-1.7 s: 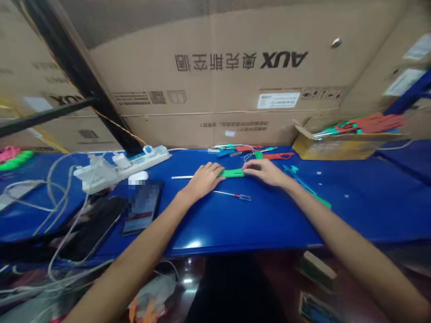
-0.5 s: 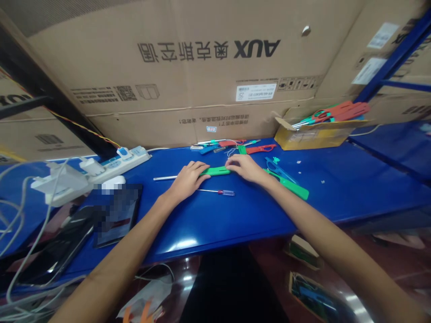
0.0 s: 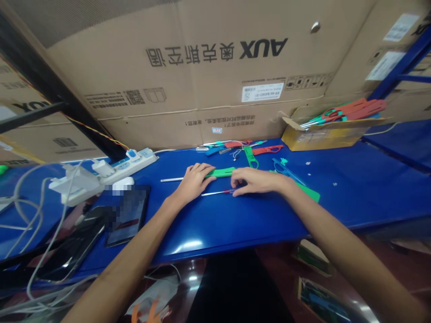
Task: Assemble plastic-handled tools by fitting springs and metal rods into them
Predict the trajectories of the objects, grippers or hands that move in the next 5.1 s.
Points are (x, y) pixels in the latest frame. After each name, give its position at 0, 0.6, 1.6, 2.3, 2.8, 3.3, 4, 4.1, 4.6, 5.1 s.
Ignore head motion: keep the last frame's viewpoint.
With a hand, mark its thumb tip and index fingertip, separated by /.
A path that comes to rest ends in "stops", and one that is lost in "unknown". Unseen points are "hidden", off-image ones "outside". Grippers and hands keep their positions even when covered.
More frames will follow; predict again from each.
small screwdriver: (222, 192) (240, 150) (238, 153) (248, 160) (247, 160) (245, 160) (244, 160) (244, 160) (246, 161) (242, 159)
left hand: (216, 176)/(217, 169) (218, 177)/(218, 171) (218, 178)/(219, 170) (224, 183)/(226, 174) stops
right hand: (233, 196)/(236, 192) (243, 145)/(243, 142) (240, 148)/(234, 141) (238, 151)/(237, 150) (242, 150)/(236, 154) (242, 147)/(233, 144) (242, 148)/(231, 142) (240, 150)/(232, 141) (238, 154)/(235, 149) (241, 151)/(229, 142)

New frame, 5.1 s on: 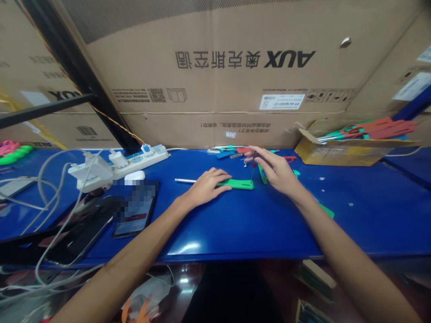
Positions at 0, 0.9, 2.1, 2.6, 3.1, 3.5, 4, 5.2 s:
right hand: (256, 158)/(245, 148) (258, 156)/(250, 150) (257, 160)/(247, 150) (257, 159)/(247, 152) (253, 162)/(247, 157) (254, 161)/(252, 159) (253, 162)/(251, 151) (235, 179)/(226, 166)

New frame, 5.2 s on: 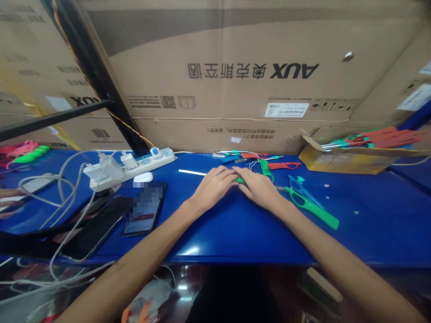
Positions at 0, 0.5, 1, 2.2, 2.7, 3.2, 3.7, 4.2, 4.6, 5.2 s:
green utility lighter with metal nozzle: (236, 179) (249, 162) (244, 171) hidden hidden (364, 136) stops
red plastic handle shell: (249, 155) (249, 155) (249, 155) (249, 155) (249, 155) (249, 155) (246, 154) (276, 139) (242, 178) (234, 189)
left hand: (237, 183)/(238, 178) (243, 192)/(239, 193) (235, 190)/(234, 192) (235, 189)/(234, 190) (234, 189)/(234, 189) (233, 189)/(234, 190) (235, 188)/(235, 190) (235, 181)/(235, 179) (242, 190)/(237, 167) (236, 184)/(236, 182)
right hand: (240, 183)/(231, 170) (251, 170)/(257, 179) (251, 178)/(258, 184) unknown

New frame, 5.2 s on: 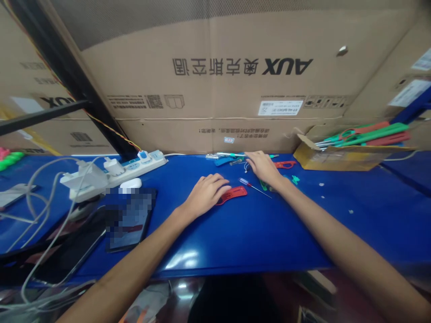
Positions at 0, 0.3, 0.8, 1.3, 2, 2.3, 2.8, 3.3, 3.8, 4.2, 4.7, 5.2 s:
metal nozzle rod with wires: hidden (237, 155) (224, 164) (212, 160) (211, 181) (208, 177) (211, 176) (208, 177) (211, 189) stops
left hand: (231, 188)/(230, 185) (229, 186)/(228, 183) (228, 178)/(226, 156) (210, 166)/(213, 160) (222, 180)/(221, 179) (217, 178)/(218, 174) (217, 177)/(220, 173) (213, 177)/(215, 174) (214, 191)/(218, 189) (214, 192)/(217, 190) (215, 190)/(218, 190) (215, 192)/(218, 186)
right hand: (248, 160)/(245, 154) (245, 156)/(245, 157) (236, 166)/(232, 164) (241, 174)/(233, 164) (238, 181)/(234, 168) (231, 194)/(234, 177) (238, 184)/(237, 166) (233, 182)/(236, 180) (234, 192)/(237, 192) (235, 194)/(237, 195) (236, 192)/(238, 195) (236, 191)/(237, 194)

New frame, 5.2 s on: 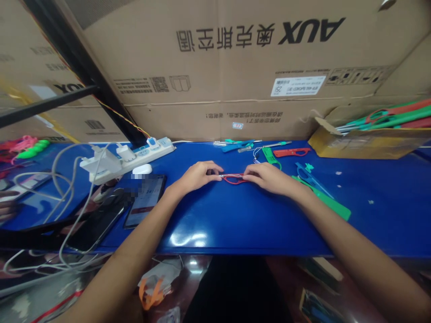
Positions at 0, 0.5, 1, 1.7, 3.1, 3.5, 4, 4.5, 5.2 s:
left hand: (222, 179)/(225, 173) (223, 178)/(228, 179) (222, 179)/(228, 178) (222, 179)/(234, 175) (225, 179)/(233, 177) (226, 180)/(230, 177) (226, 180)/(233, 179) stops

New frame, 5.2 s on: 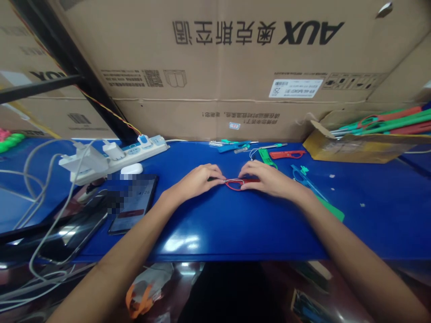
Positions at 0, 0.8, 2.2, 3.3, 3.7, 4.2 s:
red plastic handle shell: (238, 184) (247, 184) stops
metal nozzle rod with wires: (219, 180) (219, 181) (218, 178) (204, 179) (205, 179) (202, 182)
small teal trigger piece: (245, 146) (245, 146) (245, 146) (236, 176) (237, 181) (237, 182)
left hand: (225, 183)/(228, 183) (224, 173)/(229, 167) (224, 173)/(228, 163) (233, 173)/(233, 174) (233, 177)/(232, 177) (234, 180)/(229, 180)
right hand: (239, 188)/(238, 182) (243, 168)/(241, 155) (242, 147)/(240, 147) (248, 182)/(242, 182) (249, 188)/(243, 188) (250, 192)/(242, 190)

